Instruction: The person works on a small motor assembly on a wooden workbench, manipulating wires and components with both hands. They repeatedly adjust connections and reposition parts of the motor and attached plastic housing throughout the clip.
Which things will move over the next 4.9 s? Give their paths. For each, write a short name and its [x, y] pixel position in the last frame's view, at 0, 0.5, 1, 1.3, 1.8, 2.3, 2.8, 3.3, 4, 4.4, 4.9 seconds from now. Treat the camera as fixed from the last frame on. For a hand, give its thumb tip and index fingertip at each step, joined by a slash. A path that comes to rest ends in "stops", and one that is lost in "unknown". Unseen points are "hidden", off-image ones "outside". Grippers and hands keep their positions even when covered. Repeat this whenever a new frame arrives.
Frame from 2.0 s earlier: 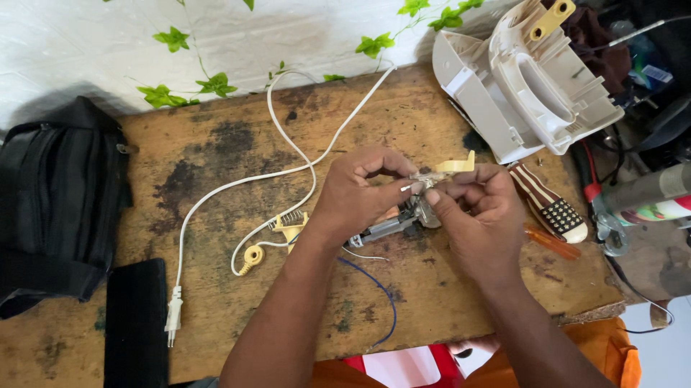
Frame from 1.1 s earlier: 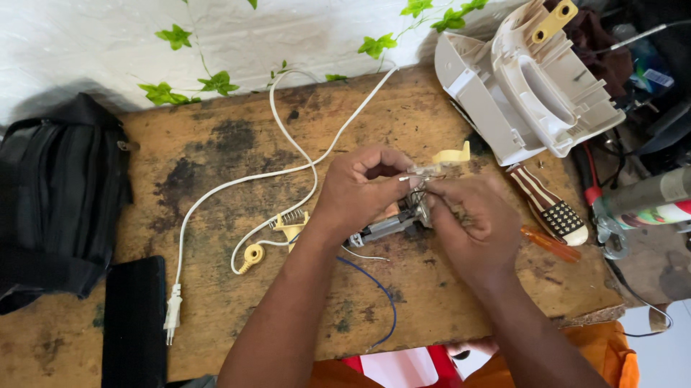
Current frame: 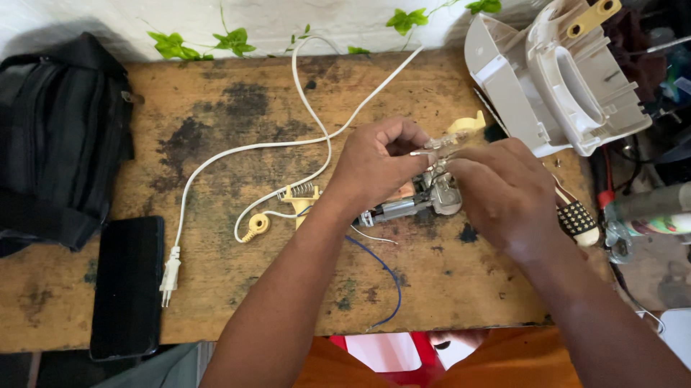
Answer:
left hand: [429, 158]/[427, 142] [431, 157]/[429, 149] stops
right hand: [457, 170]/[443, 172] [455, 171]/[448, 170] [454, 165]/[458, 161] [452, 167]/[446, 166] [451, 164]/[447, 170] [455, 167]/[447, 175] [451, 149]/[446, 151] [444, 155]/[443, 160] [451, 150]/[450, 162] [447, 156]/[443, 155] [446, 148]/[443, 156]

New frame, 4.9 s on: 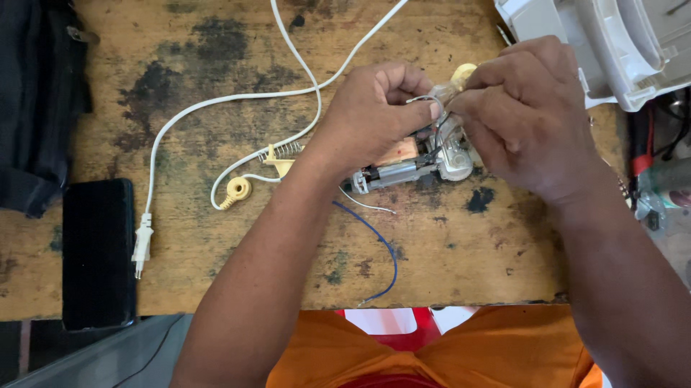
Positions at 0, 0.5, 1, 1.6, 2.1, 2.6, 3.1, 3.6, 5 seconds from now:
left hand: [437, 111]/[431, 100] [438, 108]/[430, 99] [437, 111]/[431, 100] [439, 112]/[431, 99] [438, 110]/[441, 98] [438, 115]/[445, 102] [438, 116]/[443, 104] [439, 113]/[447, 101] [443, 107]/[446, 97]
right hand: [458, 96]/[454, 106] [459, 101]/[453, 108] [451, 110]/[454, 109] [456, 97]/[459, 110] [462, 92]/[457, 108] [468, 95]/[454, 113] [456, 106]/[454, 116] [471, 94]/[460, 101] [470, 100]/[460, 105]

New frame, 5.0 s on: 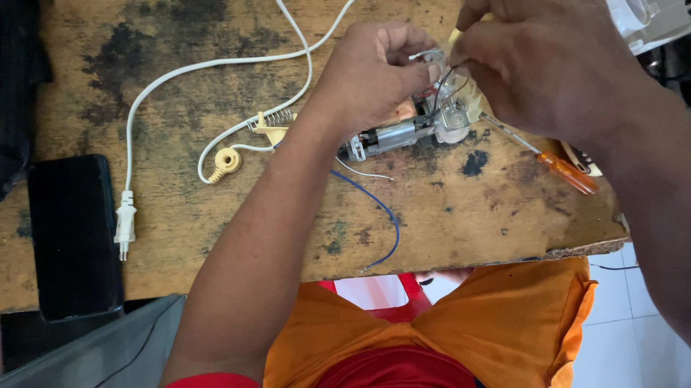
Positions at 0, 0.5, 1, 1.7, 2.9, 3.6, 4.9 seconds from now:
right hand: [468, 57]/[457, 62] [470, 55]/[455, 64] [460, 70]/[453, 69] [456, 42]/[465, 72] [463, 49]/[463, 73] [462, 51]/[472, 76] [463, 46]/[487, 85]

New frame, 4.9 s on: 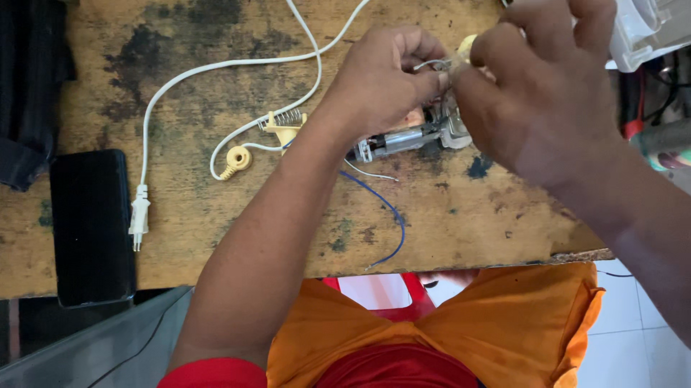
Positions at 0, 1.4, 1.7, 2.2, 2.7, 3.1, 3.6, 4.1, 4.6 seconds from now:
clear plastic switch with yellow lever: [456, 61] [445, 67] [450, 63] [450, 64] [447, 66] [447, 63] [448, 67] [445, 74] [444, 76]
left hand: [445, 80]/[447, 66] [439, 76]/[444, 60] [441, 76]/[445, 60] [442, 77]/[445, 67] [442, 75]/[445, 65] [440, 74]/[446, 62] [437, 78]/[444, 52] [432, 81]/[445, 49] [430, 83]/[447, 47]
right hand: [470, 50]/[493, 89] [471, 64]/[474, 76] [479, 55]/[482, 80] [479, 58]/[497, 82] [468, 55]/[487, 82] [474, 48]/[486, 88] [471, 67]/[496, 90] [475, 81]/[477, 85] [490, 77]/[487, 84]

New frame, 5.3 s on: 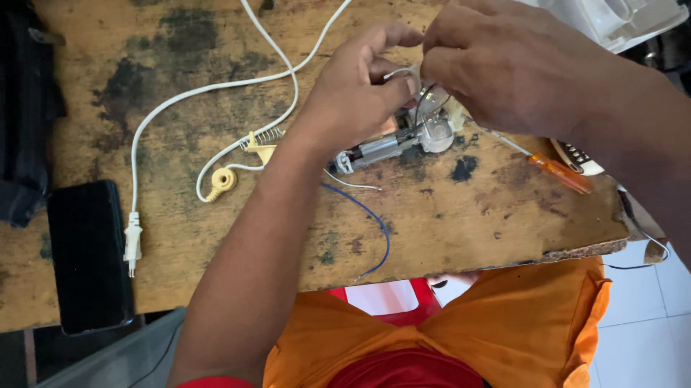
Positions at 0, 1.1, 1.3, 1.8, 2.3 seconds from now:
right hand: [457, 85]/[440, 83] [449, 71]/[441, 80] [449, 78]/[443, 84] [453, 82]/[441, 87] [459, 89]/[458, 98]

